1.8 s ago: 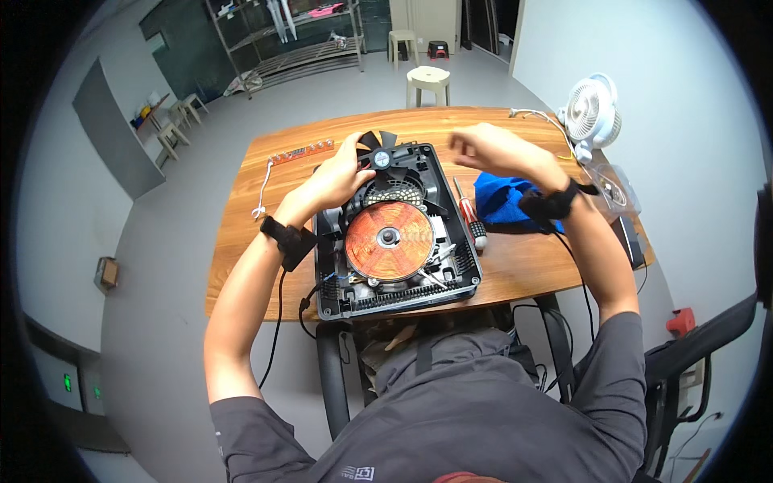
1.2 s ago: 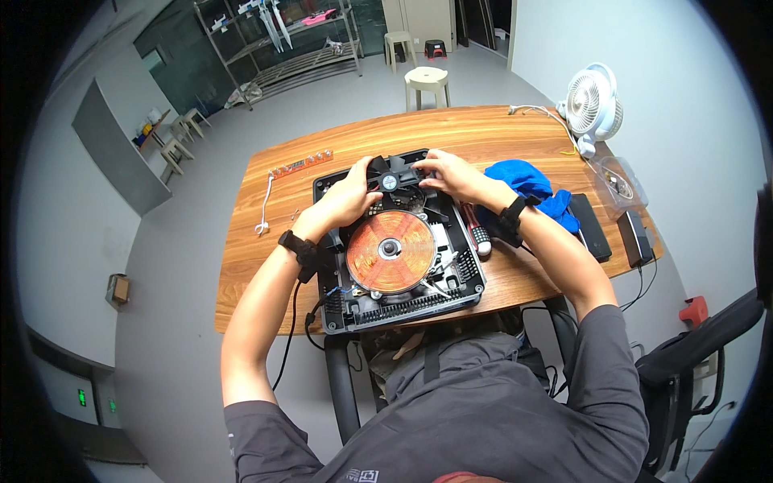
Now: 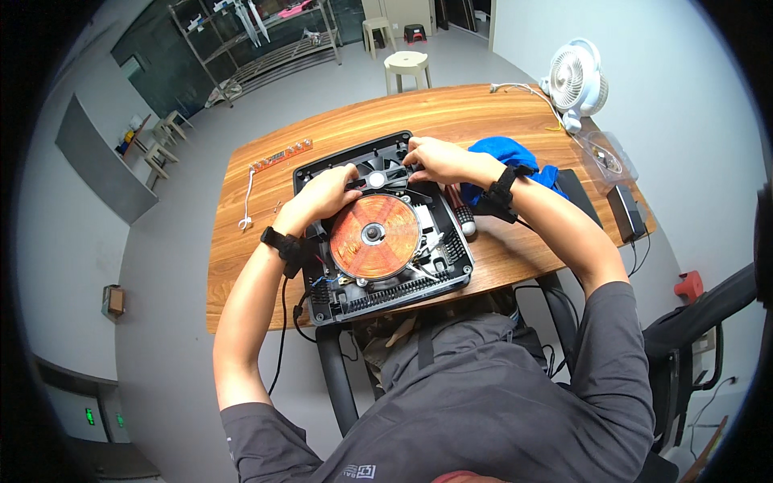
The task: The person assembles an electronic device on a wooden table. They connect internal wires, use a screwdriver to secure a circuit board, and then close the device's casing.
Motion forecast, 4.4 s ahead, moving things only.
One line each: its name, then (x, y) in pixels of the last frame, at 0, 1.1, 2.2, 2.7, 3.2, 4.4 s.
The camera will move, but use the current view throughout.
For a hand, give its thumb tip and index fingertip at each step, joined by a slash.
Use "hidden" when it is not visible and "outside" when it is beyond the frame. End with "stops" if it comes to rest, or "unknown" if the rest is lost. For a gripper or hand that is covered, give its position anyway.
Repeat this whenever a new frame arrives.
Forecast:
left hand: (359, 194)/(353, 177) (341, 207)/(351, 188) (325, 213)/(328, 196) (325, 267)/(328, 259) (328, 285)/(324, 280) (332, 274)/(328, 271)
right hand: (410, 183)/(404, 166) (417, 186)/(416, 172) (422, 195)/(418, 179) (424, 188)/(418, 172) stops

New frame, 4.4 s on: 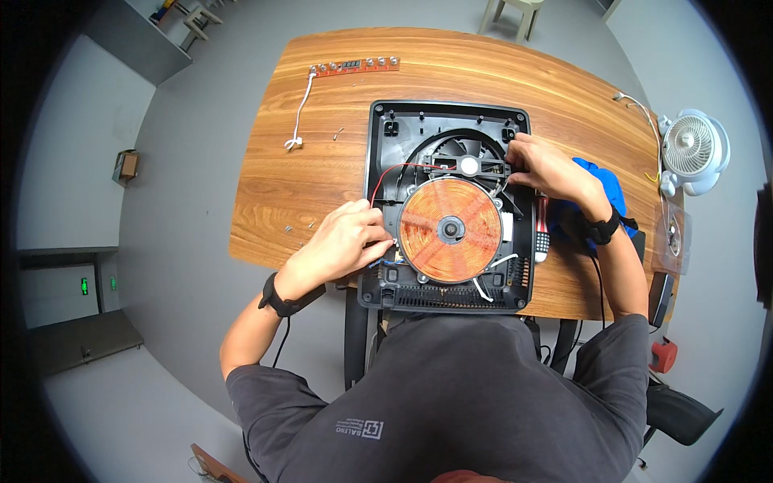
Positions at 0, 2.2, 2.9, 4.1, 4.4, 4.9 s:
left hand: (388, 246)/(384, 240) (390, 249)/(387, 241) (391, 248)/(387, 242) (421, 177)/(425, 169) (418, 172)/(422, 162) (332, 139)/(324, 134)

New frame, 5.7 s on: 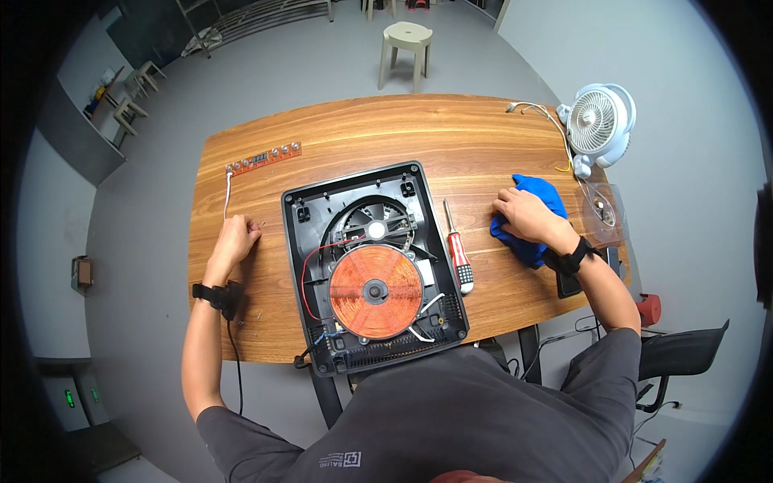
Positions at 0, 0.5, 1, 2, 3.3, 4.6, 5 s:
stars-and-stripes screwdriver: (458, 251) (459, 254) (466, 246) (409, 195) (409, 205) (427, 188) (426, 188)
small silver screw: (260, 232) (261, 229) (264, 225) (357, 224) hidden hidden hidden
left hand: (256, 232)/(251, 232) (244, 239)/(244, 237) (261, 234)/(261, 234) (353, 229)/(348, 223) (365, 236)/(361, 228) (380, 238)/(382, 221) (381, 239)/(383, 222)
right hand: (502, 227)/(494, 211) (472, 257)/(456, 249) (477, 255)/(466, 250) (410, 218)/(407, 182) (408, 228)/(403, 192) (418, 206)/(419, 173) (417, 207)/(417, 173)

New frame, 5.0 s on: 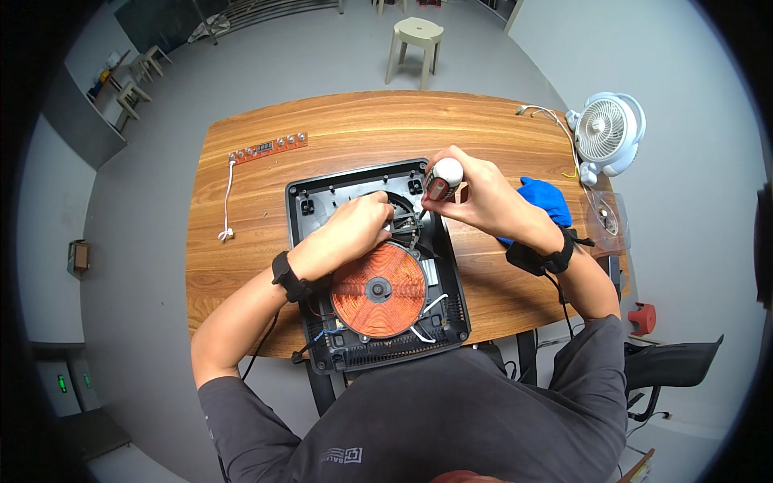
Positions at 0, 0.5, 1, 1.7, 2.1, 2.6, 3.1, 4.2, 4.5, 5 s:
right hand: (426, 205)/(429, 171) (432, 195)/(429, 153) (421, 178)/(439, 168) (418, 170)/(449, 156) (418, 172)/(452, 160) (417, 176)/(437, 157) (422, 185)/(445, 157) (424, 184)/(440, 158) (426, 181)/(444, 164) (425, 176)/(445, 159)

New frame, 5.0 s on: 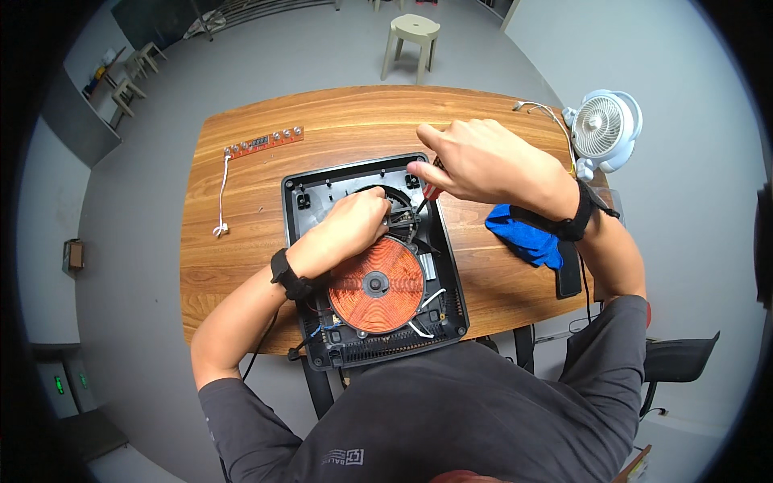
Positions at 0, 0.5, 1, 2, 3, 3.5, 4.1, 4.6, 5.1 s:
left hand: (382, 229)/(384, 213) (382, 229)/(384, 213) (382, 228)/(384, 214) (381, 228)/(383, 213) (381, 227)/(383, 212) (382, 227)/(383, 213) (383, 228)/(384, 212) (352, 215)/(355, 195) (252, 215)/(250, 205)
right hand: (425, 169)/(444, 152) (427, 171)/(446, 159) (425, 180)/(436, 159) (418, 178)/(431, 158) (416, 176)/(436, 155) (433, 187)/(431, 162) (423, 180)/(439, 161) (429, 189)/(445, 165) (424, 182)/(434, 163)

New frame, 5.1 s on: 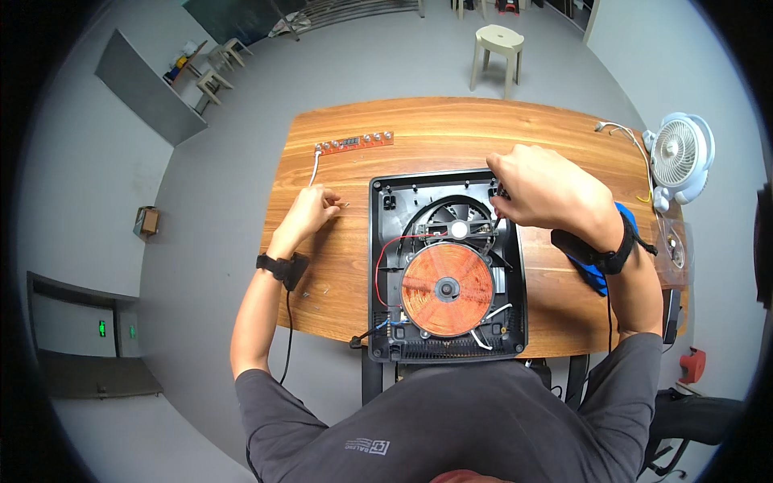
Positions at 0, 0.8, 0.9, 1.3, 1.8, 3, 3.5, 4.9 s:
stars-and-stripes screwdriver: (501, 205) (500, 204) (500, 204) (505, 205) (477, 182) (449, 196) (440, 205) hidden
small silver screw: (343, 204) hidden hidden hidden (405, 220) (416, 222) hidden hidden
left hand: (337, 209)/(336, 200) (348, 207)/(347, 204) (348, 204)/(347, 202) (374, 205)/(374, 198) (399, 221)/(403, 212) (413, 224)/(420, 210) (414, 239)/(417, 221) (409, 223)/(412, 206)
right hand: (503, 197)/(513, 179) (504, 196)/(514, 181) (501, 197)/(513, 180) (507, 203)/(517, 193) (492, 189)/(503, 167) (462, 205)/(473, 179) (450, 212)/(461, 192) (409, 205)/(414, 191)

